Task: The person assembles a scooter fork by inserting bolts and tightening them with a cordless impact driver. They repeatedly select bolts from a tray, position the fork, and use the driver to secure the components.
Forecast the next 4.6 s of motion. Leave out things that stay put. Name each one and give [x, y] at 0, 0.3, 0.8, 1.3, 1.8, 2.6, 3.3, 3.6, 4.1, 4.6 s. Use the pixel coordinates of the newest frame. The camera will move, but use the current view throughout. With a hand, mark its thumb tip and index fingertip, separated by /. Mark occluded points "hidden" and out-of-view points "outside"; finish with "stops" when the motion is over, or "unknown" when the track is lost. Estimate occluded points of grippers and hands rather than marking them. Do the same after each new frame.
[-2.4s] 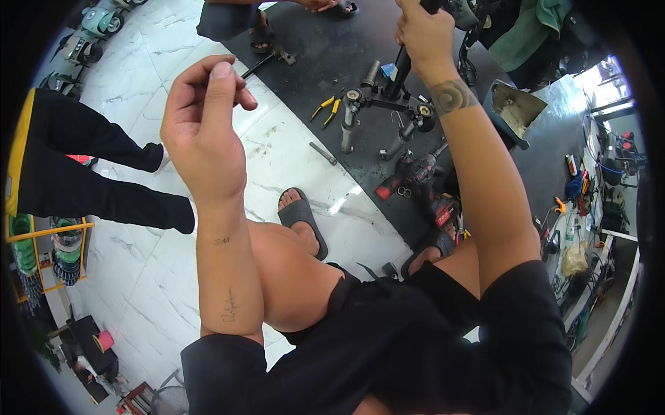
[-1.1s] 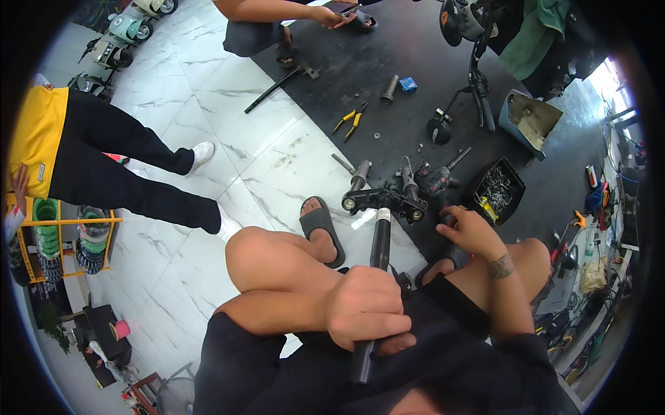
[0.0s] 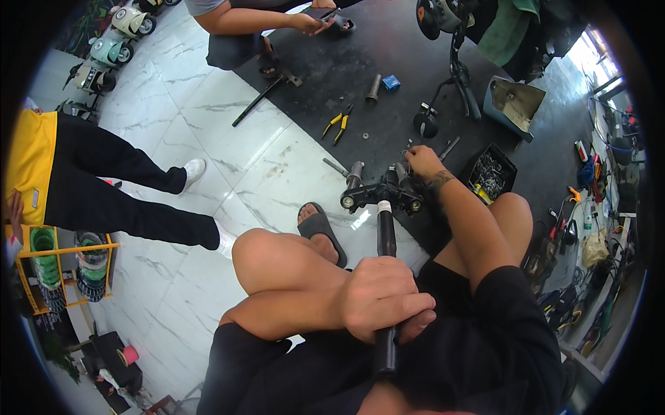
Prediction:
scooter fork with black steerer tube: [384, 205] [387, 202] [382, 188] [384, 189] [384, 191] [429, 173] [426, 153] [454, 167] [392, 147] [228, 111]
long steel axle bolt: hidden hidden hidden hidden hidden hidden [488, 247] [496, 243] [564, 198] [444, 201]
left hand: [427, 305]/[433, 298] [431, 295]/[437, 288] [435, 290]/[440, 279] [434, 309]/[434, 295] [433, 317]/[432, 301] [411, 284]/[409, 264] [334, 35]/[351, 51] [401, 77]/[391, 123] unknown
right hand: [405, 154]/[408, 157] [411, 158]/[414, 161] [421, 258]/[435, 253] [409, 253]/[422, 248] [404, 247]/[414, 242] [410, 230]/[417, 222] [467, 250]/[465, 260] [479, 247]/[474, 252] [561, 247]/[558, 235] [472, 208]/[464, 214]

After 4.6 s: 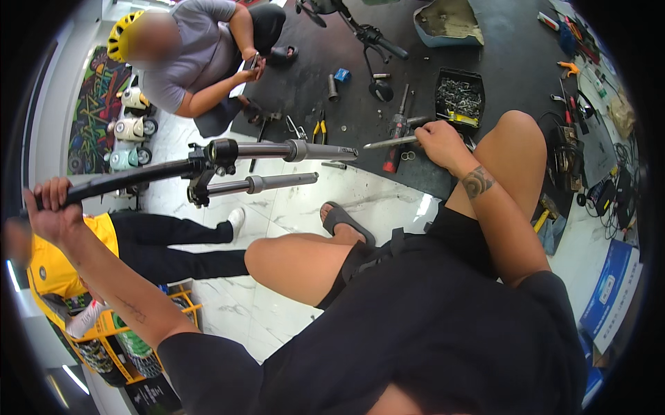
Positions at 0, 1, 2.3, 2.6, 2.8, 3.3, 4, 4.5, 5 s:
scooter fork with black steerer tube: [197, 164] [193, 157] hidden hidden [247, 107] [235, 96] [268, 133] [259, 170] [256, 177]
long steel axle bolt: [393, 142] [366, 142] [338, 141] [340, 138] [353, 148] [339, 139] [305, 108] [302, 127] [294, 139]
short dark metal pipe: [420, 121] [420, 121] [420, 121] [420, 121] [420, 121] [420, 121] [419, 124] [414, 114] [367, 74]
right hand: [417, 132]/[421, 143] [381, 122]/[381, 133] [361, 121]/[369, 136] [359, 114]/[363, 129] [366, 123]/[373, 129] [359, 137]/[360, 143] [424, 124]/[426, 120] [425, 116]/[426, 112] [366, 83]/[377, 92]

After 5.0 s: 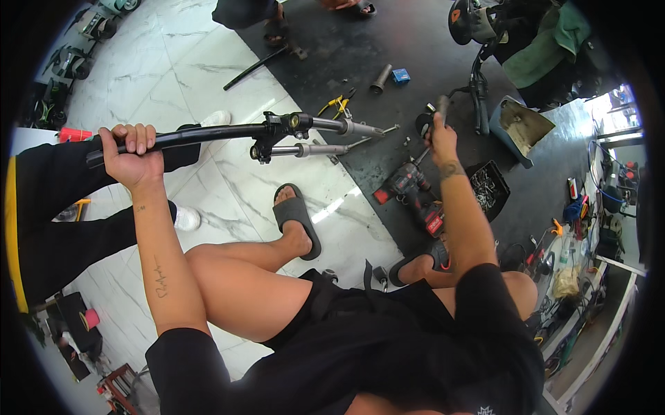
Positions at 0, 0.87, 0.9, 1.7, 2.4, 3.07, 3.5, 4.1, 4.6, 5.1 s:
scooter fork with black steerer tube: [264, 131] hidden hidden [324, 143] [383, 161] [362, 217] [360, 208] [359, 196] [357, 198] [385, 126]
long steel axle bolt: [368, 138] hidden hidden [326, 195] [378, 196] [350, 171] [345, 172] [342, 168] [338, 173] [375, 188]
short dark metal pipe: [442, 110] [419, 158] [405, 159] [419, 185] [390, 233] [411, 236] stops
right hand: [433, 116]/[430, 129] [404, 153]/[399, 166] [399, 157]/[394, 169] [416, 181]/[412, 195] [394, 247]/[404, 241] [375, 377]/[403, 332] [369, 345]/[373, 343] [375, 319]/[381, 314] [375, 310]/[381, 302] [457, 136]/[466, 118]

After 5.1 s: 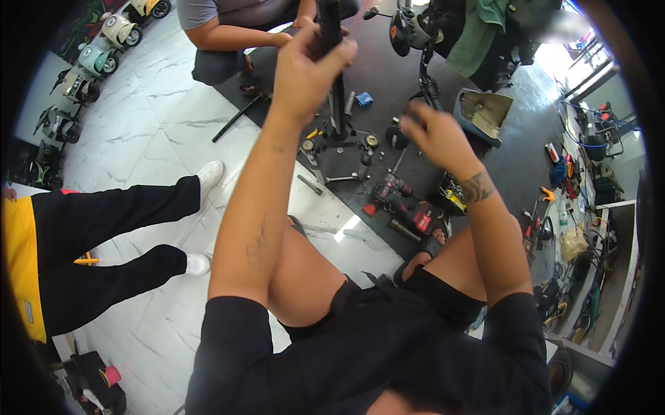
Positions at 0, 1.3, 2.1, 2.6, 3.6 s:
scooter fork with black steerer tube: [339, 133] [339, 98] [349, 122] [370, 129] [390, 159]
long steel axle bolt: [343, 178] [363, 145] [366, 175] [404, 178] [318, 129]
left hand: [357, 46]/[347, 37] outside/[316, 9] [334, 6]/[332, 14] [325, 14]/[318, 30] [461, 206]/[461, 198]
right hand: [406, 130]/[413, 115] [390, 198]/[398, 194] [504, 154]/[504, 150] [390, 312]/[392, 312] [528, 235]/[525, 230]

